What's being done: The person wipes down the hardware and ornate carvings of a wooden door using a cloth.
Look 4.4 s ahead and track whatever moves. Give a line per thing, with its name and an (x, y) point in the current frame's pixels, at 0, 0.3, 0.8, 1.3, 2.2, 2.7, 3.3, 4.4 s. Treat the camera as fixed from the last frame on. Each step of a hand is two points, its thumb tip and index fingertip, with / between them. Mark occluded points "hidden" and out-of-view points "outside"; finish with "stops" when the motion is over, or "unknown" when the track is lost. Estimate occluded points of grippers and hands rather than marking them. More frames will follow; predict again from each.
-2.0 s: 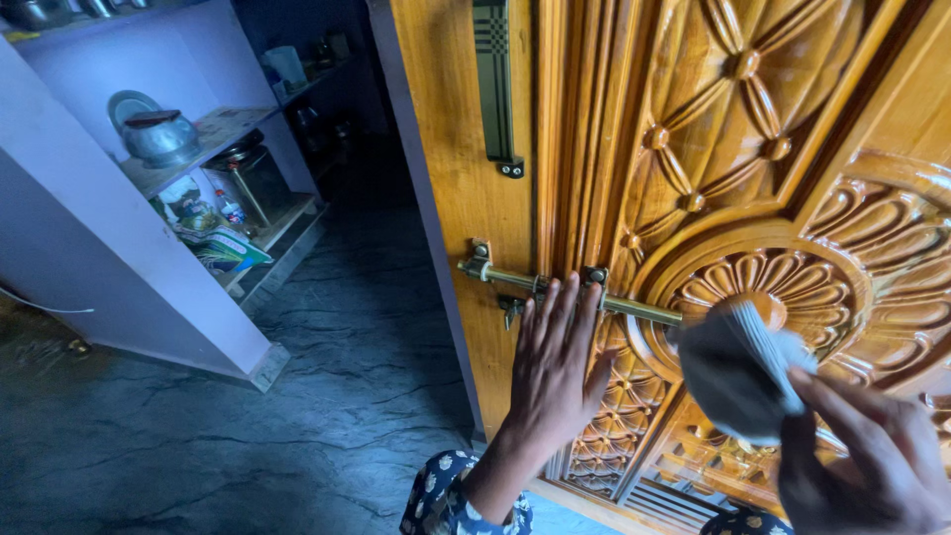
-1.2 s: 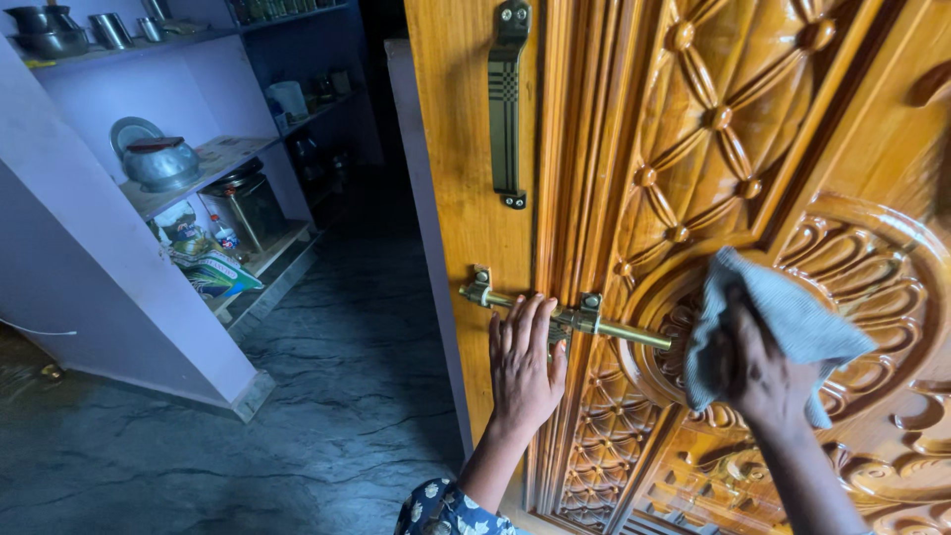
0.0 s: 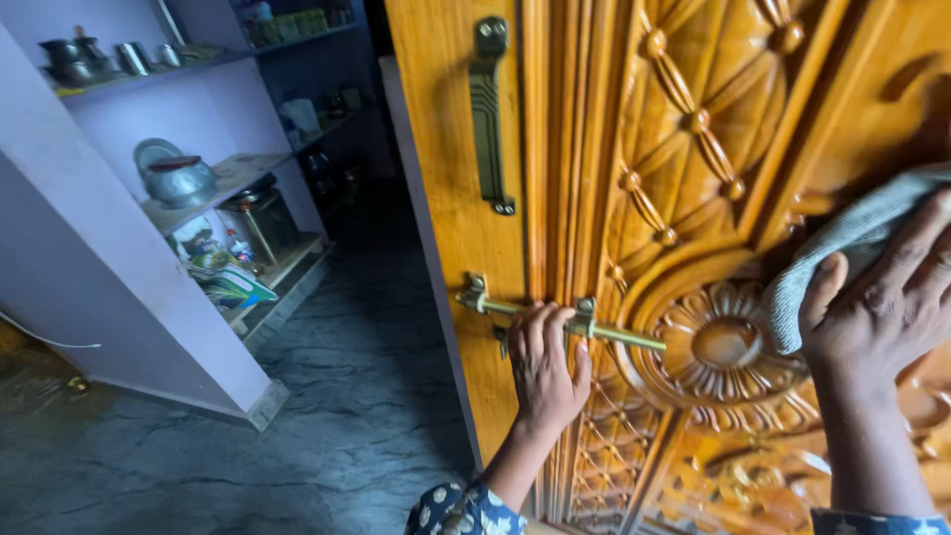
light blue-grey cloth: (847, 245) (861, 353) (786, 305) (748, 343) (758, 359) (746, 367) (659, 394) (705, 421)
left hand: (581, 343)/(566, 310) (603, 337)/(563, 303) (598, 344)/(568, 304) (590, 343)/(565, 299) (584, 348)/(563, 299) (581, 349)/(566, 298) (577, 352)/(569, 301) (571, 351)/(569, 299)
right hand: (832, 254)/(946, 205) (814, 370)/(899, 339) (712, 314)/(786, 279) (699, 356)/(712, 307) (719, 361)/(745, 314) (709, 372)/(731, 332) (644, 418)/(630, 390) (691, 456)/(681, 411)

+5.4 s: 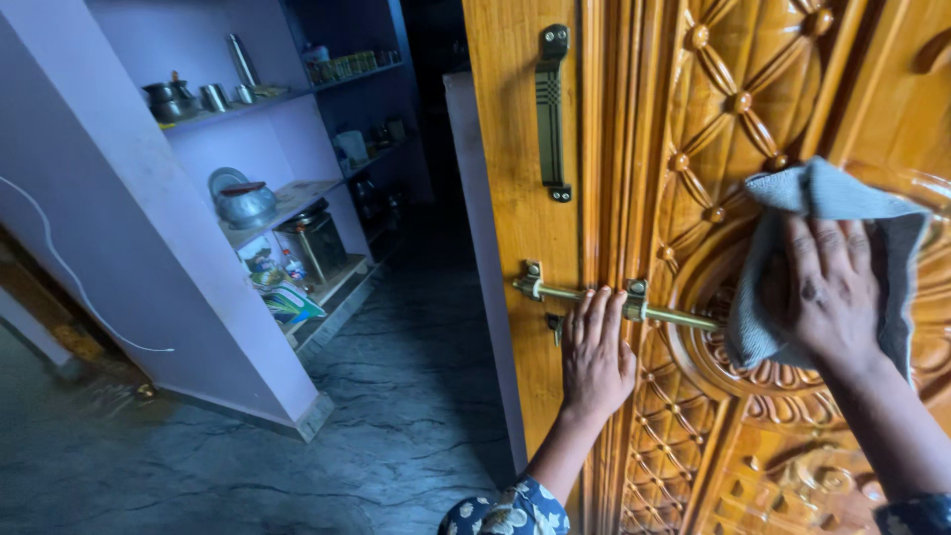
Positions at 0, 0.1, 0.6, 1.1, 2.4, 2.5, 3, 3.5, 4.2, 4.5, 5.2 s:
light blue-grey cloth: (825, 253) (815, 260) (725, 301) (670, 310) (583, 332) (596, 340) (620, 289) (609, 312) (565, 283) (575, 307) (632, 384)
left hand: (621, 340)/(614, 289) (622, 340)/(616, 290) (619, 336)/(611, 288) (607, 319)/(607, 288) (548, 305)/(532, 274) (548, 305)/(531, 275) (538, 306)/(517, 274) (536, 311)/(533, 271) (541, 316)/(511, 276) (542, 315)/(526, 275) (540, 314)/(519, 271)
right hand: (787, 257)/(798, 205) (773, 262)/(777, 213) (708, 312)/(692, 274) (637, 325)/(629, 282) (595, 341)/(576, 308) (615, 351)/(595, 313) (607, 303)/(600, 267) (587, 332)/(561, 290) (566, 305)/(548, 266) (577, 328)/(555, 289) (639, 398)/(627, 371)

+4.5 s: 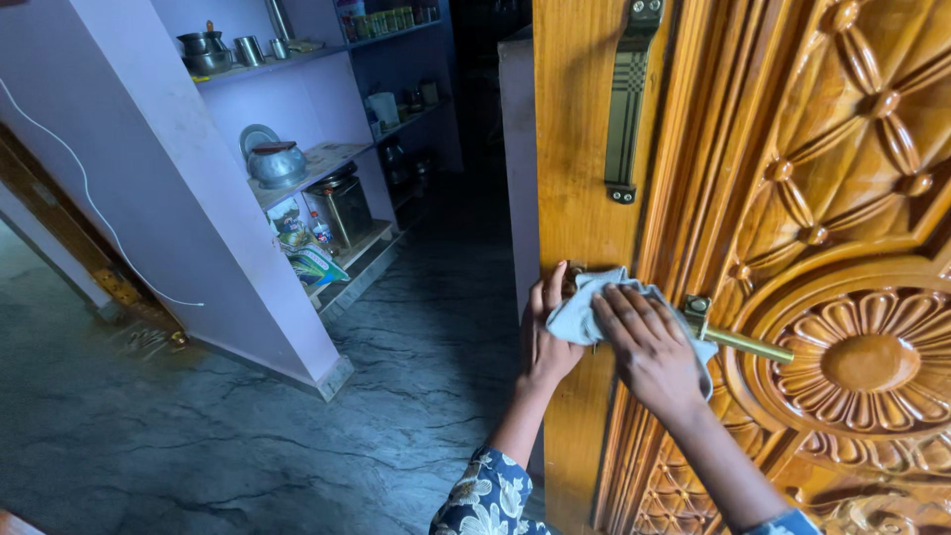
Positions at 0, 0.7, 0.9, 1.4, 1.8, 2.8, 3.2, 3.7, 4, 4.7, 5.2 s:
light blue-grey cloth: (624, 317) (675, 403) (661, 369) (650, 378) (667, 414) (673, 388) (672, 431) (729, 365) (716, 389) (733, 483) (747, 402)
left hand: (582, 320)/(570, 275) (580, 318)/(562, 269) (583, 321)/(563, 270) (589, 317)/(568, 266) (592, 321)/(573, 270) (681, 434)/(643, 376) (681, 483)/(642, 421) (731, 426)/(697, 357) (712, 444)/(686, 383) outside/(705, 464) (733, 470)/(725, 393)
right hand: (623, 340)/(604, 295) (682, 419)/(671, 389) (684, 384)/(687, 353) (675, 400)/(677, 354) (665, 432)/(657, 407) (659, 419)/(654, 389) (664, 466)/(654, 430) (714, 393)/(718, 352) (698, 420)/(701, 378) (744, 525)/(727, 479) (736, 440)/(747, 401)

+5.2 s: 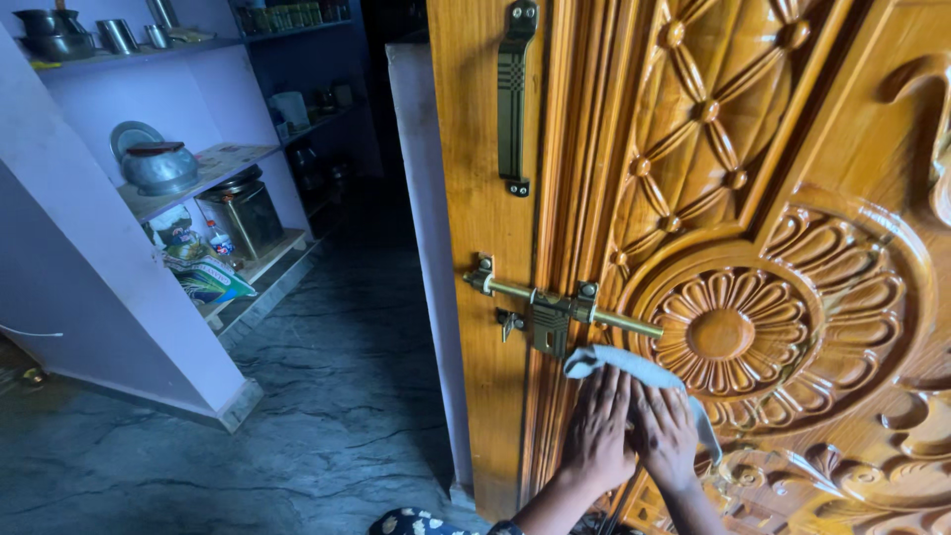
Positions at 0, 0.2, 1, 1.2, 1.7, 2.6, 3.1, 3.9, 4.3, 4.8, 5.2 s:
light blue-grey cloth: (639, 377) (646, 399) (671, 404) (677, 401) (763, 370) (823, 238) (867, 360) (691, 456) (725, 460) (698, 463) (684, 485)
left hand: (629, 439)/(621, 371) (638, 469)/(632, 398) (676, 474)/(679, 400) (676, 482)/(679, 404) (689, 424)/(707, 384) (679, 353)/(678, 297) (676, 356)/(676, 306) (680, 512)/(681, 457) (694, 504)/(700, 461) (677, 495)/(677, 472) outside/(667, 489)
right hand: (631, 413)/(638, 376) (650, 441)/(651, 406) (689, 437)/(697, 405) (697, 419)/(701, 393) (782, 397)/(795, 369) (808, 254)/(790, 223) (848, 372)/(892, 357) (698, 486)/(701, 459) (731, 478)/(727, 461) (687, 484)/(690, 458) (682, 514)/(678, 486)

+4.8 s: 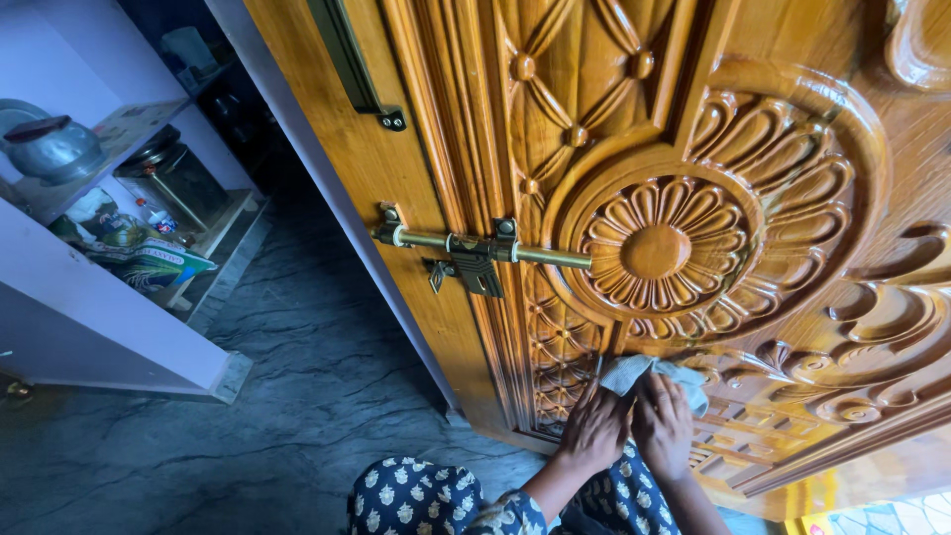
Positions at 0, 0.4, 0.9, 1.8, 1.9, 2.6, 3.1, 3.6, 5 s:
light blue-grey cloth: (651, 382) (638, 405) (688, 376) (608, 318) (588, 294) (570, 360) (534, 300) (528, 305) (448, 317)
left hand: (632, 415)/(632, 393) (629, 464)/(622, 411) (666, 426)/(682, 368) (604, 383)/(581, 329) (580, 359)/(562, 307) (556, 411)/(547, 364) (539, 364)/(511, 316) (523, 357)/(506, 308) (458, 348)/(434, 321)
right hand: (642, 403)/(642, 378) (637, 432)/(631, 407) (685, 396)/(692, 371) (609, 359)/(606, 332) (583, 331)/(581, 302) (572, 393)/(561, 359) (534, 340)/(527, 312) (523, 338)/(521, 306) (458, 356)/(434, 322)

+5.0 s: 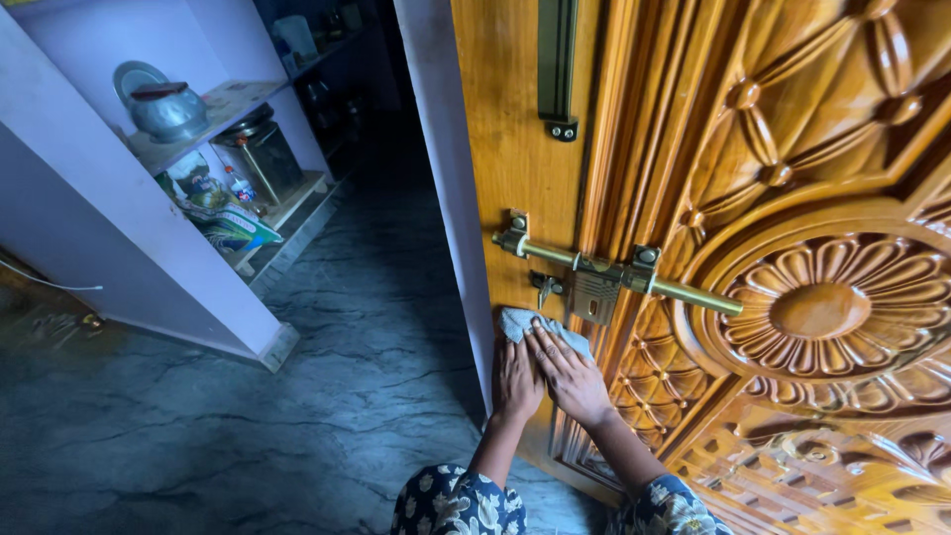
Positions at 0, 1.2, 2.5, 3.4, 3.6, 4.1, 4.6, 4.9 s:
light blue-grey cloth: (539, 330) (611, 354) (657, 371) (716, 338) (704, 366) (682, 409) (860, 326) (855, 257)
left hand: (541, 363)/(520, 331) (613, 394)/(594, 349) (658, 415)/(657, 373) (706, 405)/(702, 346) (693, 424)/(696, 362) (675, 475)/(681, 409) (795, 378)/(793, 292) (777, 313)/(764, 243)
right hand: (550, 373)/(532, 335) (614, 393)/(609, 355) (663, 416)/(664, 385) (726, 390)/(746, 352) (709, 410)/(721, 373) (698, 457)/(699, 428) (910, 317)/(919, 290) (835, 276)/(871, 221)

